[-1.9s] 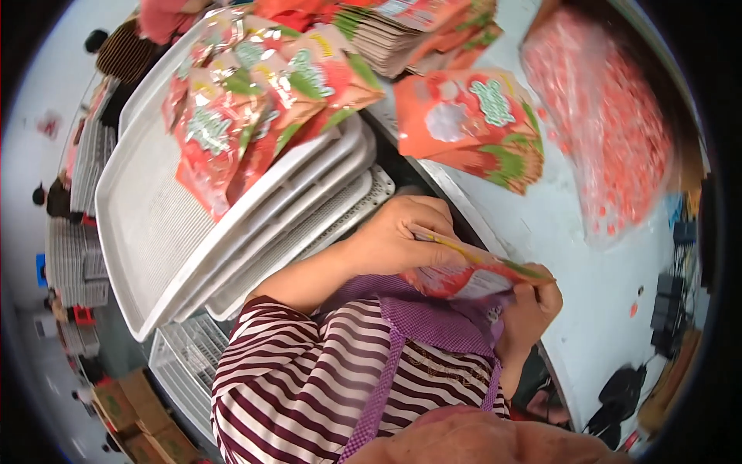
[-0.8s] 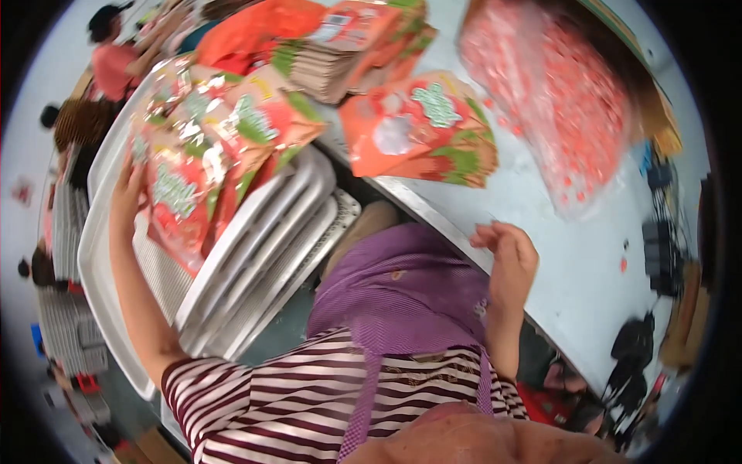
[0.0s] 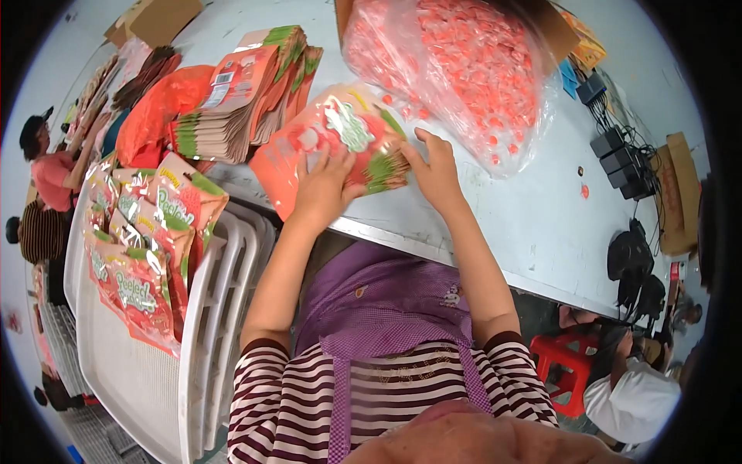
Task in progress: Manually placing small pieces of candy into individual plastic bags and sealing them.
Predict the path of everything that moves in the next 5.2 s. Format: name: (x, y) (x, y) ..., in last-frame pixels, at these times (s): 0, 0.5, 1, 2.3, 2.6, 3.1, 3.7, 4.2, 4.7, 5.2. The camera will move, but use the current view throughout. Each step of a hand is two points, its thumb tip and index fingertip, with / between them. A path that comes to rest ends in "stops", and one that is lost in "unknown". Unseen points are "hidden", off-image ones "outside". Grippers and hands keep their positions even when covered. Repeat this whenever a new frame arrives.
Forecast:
red and green candy pouch: (329, 139) (370, 164) (388, 189) (369, 201) (367, 192) (356, 196) (356, 190) (351, 187) stops
left hand: (355, 188)/(342, 151) (365, 221)/(374, 199) (420, 233)/(405, 215) (399, 258)/(399, 243) (395, 222)/(387, 216) (395, 219)/(385, 218) (395, 210)/(383, 207) (391, 208)/(382, 203) stops
right hand: (401, 151)/(416, 133) (427, 162)/(423, 163) (414, 212)/(426, 222) (425, 245)/(435, 243) (452, 196)/(457, 185) (453, 58)/(464, 50) (481, 155)/(484, 148) (535, 220)/(537, 214) (507, 249)/(522, 237) (495, 230)/(512, 213)

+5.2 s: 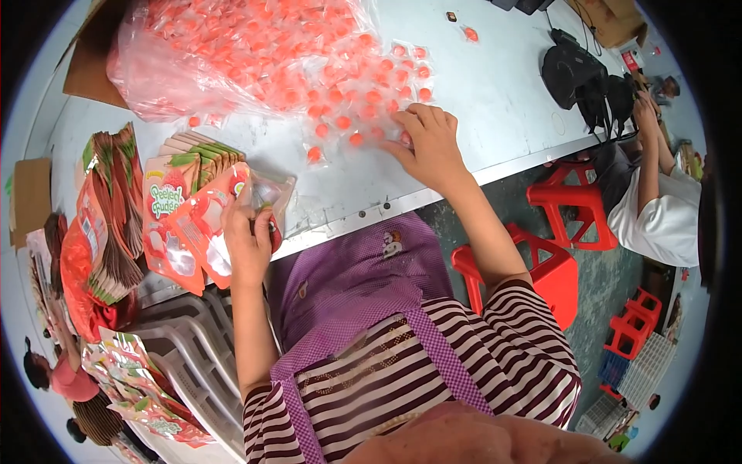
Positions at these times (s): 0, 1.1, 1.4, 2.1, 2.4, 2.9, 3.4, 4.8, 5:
right hand: (388, 147)/(394, 117) (433, 115)/(440, 95) (415, 90)/(425, 72) (411, 65)/(411, 55) (427, 75)/(424, 66) (418, 82)/(419, 62) (384, 89)/(372, 78) (386, 103)/(383, 86) (392, 107)/(391, 94)

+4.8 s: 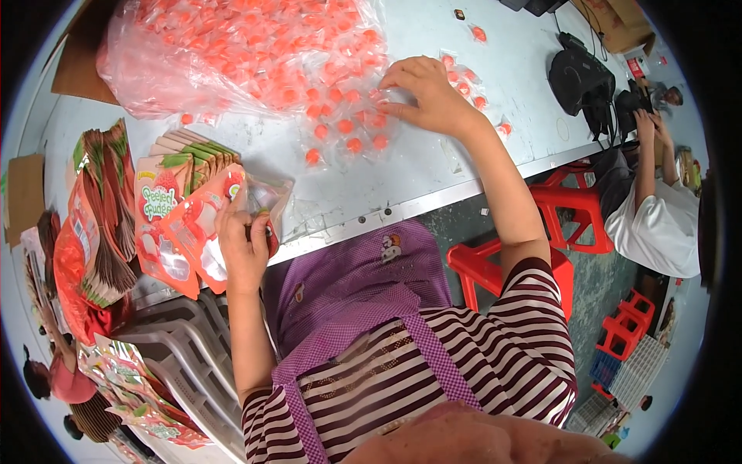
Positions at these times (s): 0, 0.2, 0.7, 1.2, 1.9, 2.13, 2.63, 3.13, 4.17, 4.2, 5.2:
red and green candy pouch: (220, 223) (220, 222) (220, 222) (220, 222) (222, 220) (259, 207) (322, 178) (326, 175) (336, 221) (344, 227) (364, 246)
handful of wrapped red candies: (457, 77) (457, 77) (461, 75) (441, 95) (432, 99) (446, 87) (470, 96) (419, 130) hidden hidden hidden
left hand: (259, 216)/(247, 219) (262, 217)/(248, 223) (259, 216)/(248, 218) (259, 215)/(248, 218) (262, 219)/(252, 216) (297, 226)/(285, 225) (369, 187)/(366, 174) (380, 183)/(374, 173) (378, 221)/(377, 211) (375, 230)/(373, 219) (340, 261)/(331, 256)
right hand: (390, 104)/(387, 85) (396, 108)/(396, 94) (408, 101)/(404, 93) (414, 89)/(421, 51) (421, 101)/(426, 91) (431, 85)/(440, 85) (474, 57)/(459, 66) (408, 112)/(401, 110) (409, 230)/(390, 218) (406, 239)/(388, 224) (474, 115)/(483, 82)

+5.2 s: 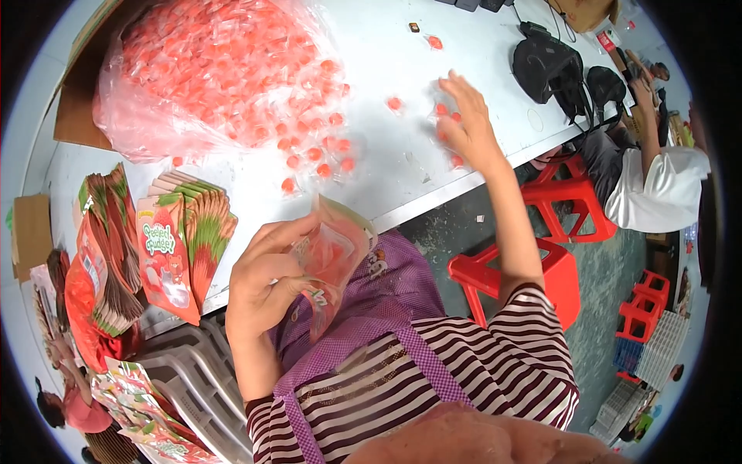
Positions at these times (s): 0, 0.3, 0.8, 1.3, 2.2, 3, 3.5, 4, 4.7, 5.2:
red and green candy pouch: (330, 261) (333, 257) (332, 212) (351, 200) (321, 222) (333, 216) (303, 239) (317, 303) (293, 287) (254, 296)
handful of wrapped red candies: (450, 123) (445, 128) (438, 145) (410, 135) hidden hidden hidden hidden hidden hidden
single wrapped red candy: hidden hidden hidden hidden (393, 104) (362, 177) hidden hidden hidden hidden
left hand: (311, 277)/(300, 273) (317, 276)/(306, 269) (317, 236)/(313, 230) (364, 215)/(362, 203) (309, 250)/(295, 247) (321, 244)/(317, 235) (299, 250)/(288, 248) (335, 340)/(317, 340) (271, 323)/(264, 299) (241, 333)/(235, 317)
right hand: (433, 122)/(437, 88) (435, 136)/(427, 103) (428, 139)/(437, 136) (437, 91)/(414, 112) (431, 152)/(436, 135) (361, 159)/(359, 147) (332, 291)/(326, 251) (365, 329)/(343, 321) (454, 461)/(434, 423) outside

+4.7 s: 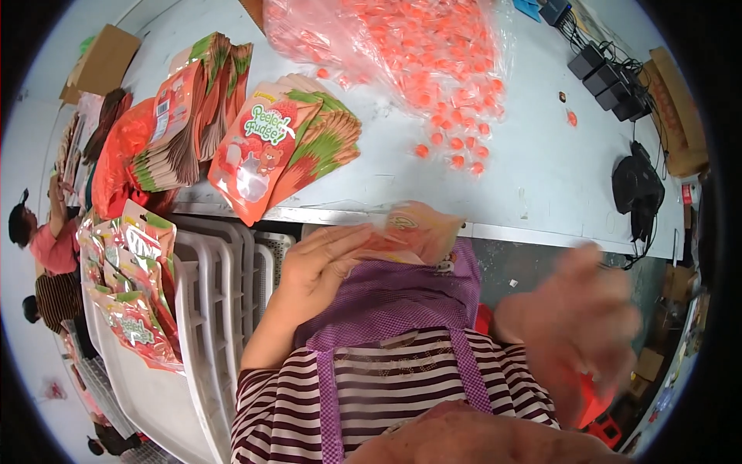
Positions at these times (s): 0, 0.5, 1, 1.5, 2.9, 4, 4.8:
red and green candy pouch: (400, 238) (348, 229) (340, 217) (378, 235) (386, 256) (368, 275) (88, 343)
left hand: (354, 260)/(366, 234) (316, 255)/(315, 237) (303, 239)/(313, 229) (334, 254)/(334, 239) (356, 265)/(351, 253) (320, 309)/(304, 301) (118, 360)/(123, 350)
right hand: (555, 409)/(571, 356) outside/(619, 457) (523, 308)/(583, 230) (417, 231)/(424, 216) (385, 269)/(389, 258) (381, 272)/(393, 269) (392, 231)/(377, 225)

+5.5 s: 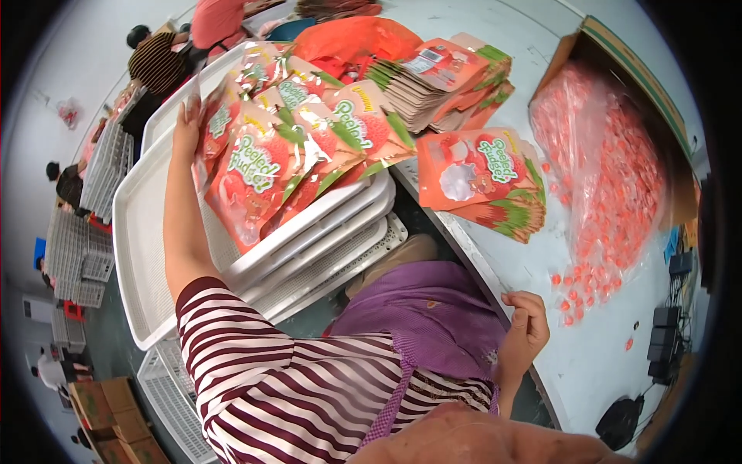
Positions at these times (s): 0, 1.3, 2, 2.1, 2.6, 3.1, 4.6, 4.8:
red and green candy pouch: (475, 168) (493, 189) (484, 189) (490, 190) (479, 218) (485, 225) (485, 239) (487, 239)
left hand: (190, 116)/(180, 106) (469, 228)/(484, 223) (495, 232)/(490, 223) (499, 238)/(491, 231) (490, 253)/(501, 253) (477, 272)/(497, 274) (507, 256)/(503, 245) (507, 257)/(505, 245)
right hand: (515, 307)/(511, 300) (529, 217)/(536, 214) (490, 247)/(493, 255) (488, 248)/(494, 258) (504, 262)/(507, 263) (498, 276)/(503, 280) (550, 303)/(570, 299) (549, 307)/(567, 303)

